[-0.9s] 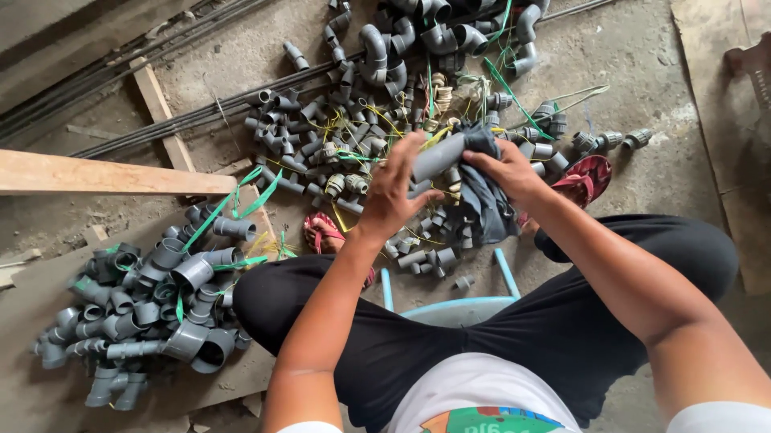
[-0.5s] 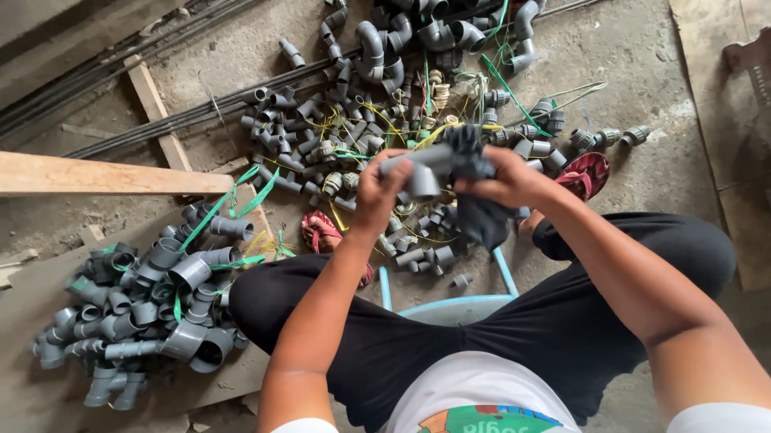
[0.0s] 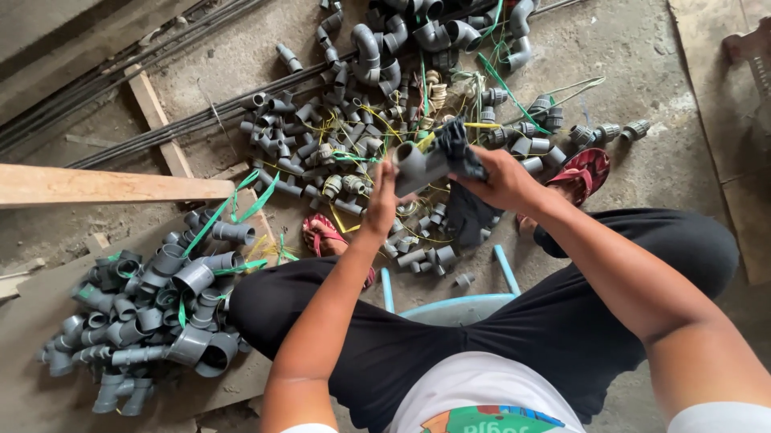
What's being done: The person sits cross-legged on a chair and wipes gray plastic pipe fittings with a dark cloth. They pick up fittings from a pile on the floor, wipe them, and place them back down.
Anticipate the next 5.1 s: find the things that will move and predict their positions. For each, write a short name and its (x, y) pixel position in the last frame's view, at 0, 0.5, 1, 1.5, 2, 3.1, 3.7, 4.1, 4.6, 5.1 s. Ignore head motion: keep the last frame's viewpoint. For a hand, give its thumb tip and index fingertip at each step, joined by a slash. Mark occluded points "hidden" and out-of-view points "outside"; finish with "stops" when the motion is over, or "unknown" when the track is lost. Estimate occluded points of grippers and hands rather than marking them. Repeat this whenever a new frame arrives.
gray plastic T-shaped pipe fitting: (419, 167) (423, 172) (426, 187) (420, 180) (387, 164) (395, 164) (407, 162) (412, 147) (405, 161) (421, 166)
dark wiping cloth: (465, 184) (466, 186) (501, 159) (454, 180) (435, 188) (448, 188) (473, 215) (465, 192) (449, 183) (486, 210)
left hand: (386, 160)/(397, 156) (431, 190)/(427, 154) (441, 204)/(437, 167) (418, 170)/(425, 155) (364, 152)/(384, 154) (398, 156)/(401, 153) (423, 167)/(399, 132) (420, 166)/(387, 126) (381, 150)/(389, 145) (420, 171)/(411, 145)
right hand: (456, 183)/(462, 169) (455, 189)/(461, 177) (492, 147)/(492, 130) (457, 166)/(455, 172) (438, 207)/(417, 181) (437, 212)/(454, 195) (454, 188)/(438, 187) (447, 175)/(449, 171) (441, 203)/(458, 193) (451, 171)/(450, 178)

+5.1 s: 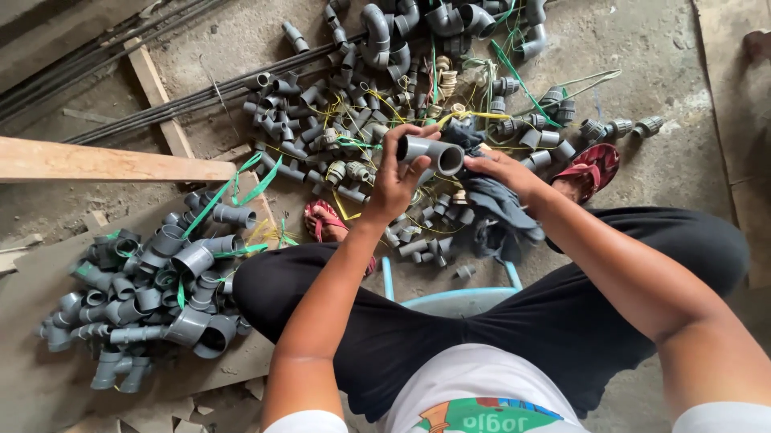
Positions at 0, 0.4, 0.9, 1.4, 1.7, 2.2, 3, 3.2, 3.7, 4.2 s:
gray plastic T-shaped pipe fitting: (430, 154) (425, 163) (436, 161) (406, 137) (419, 141) (434, 152) (440, 157) (428, 155) (424, 151) (411, 138)
dark wiping cloth: (494, 202) (475, 170) (510, 193) (516, 153) (511, 160) (493, 181) (511, 193) (501, 167) (493, 144) (479, 150)
left hand: (429, 159)/(420, 132) (405, 156)/(415, 140) (428, 176)/(432, 146) (407, 157)/(398, 121) (416, 162)/(409, 130) (430, 172)/(424, 140) (427, 171)/(431, 146) (420, 169)/(419, 143) (406, 148)/(411, 155) (389, 137)/(405, 156)
right hand: (460, 161)/(458, 168) (468, 174)/(470, 166) (483, 155)/(484, 167) (526, 111)/(523, 135) (520, 107)/(504, 125) (473, 160)/(471, 139) (499, 159)/(484, 151) (495, 157)/(480, 120) (488, 156)/(484, 104) (476, 158)/(467, 126)

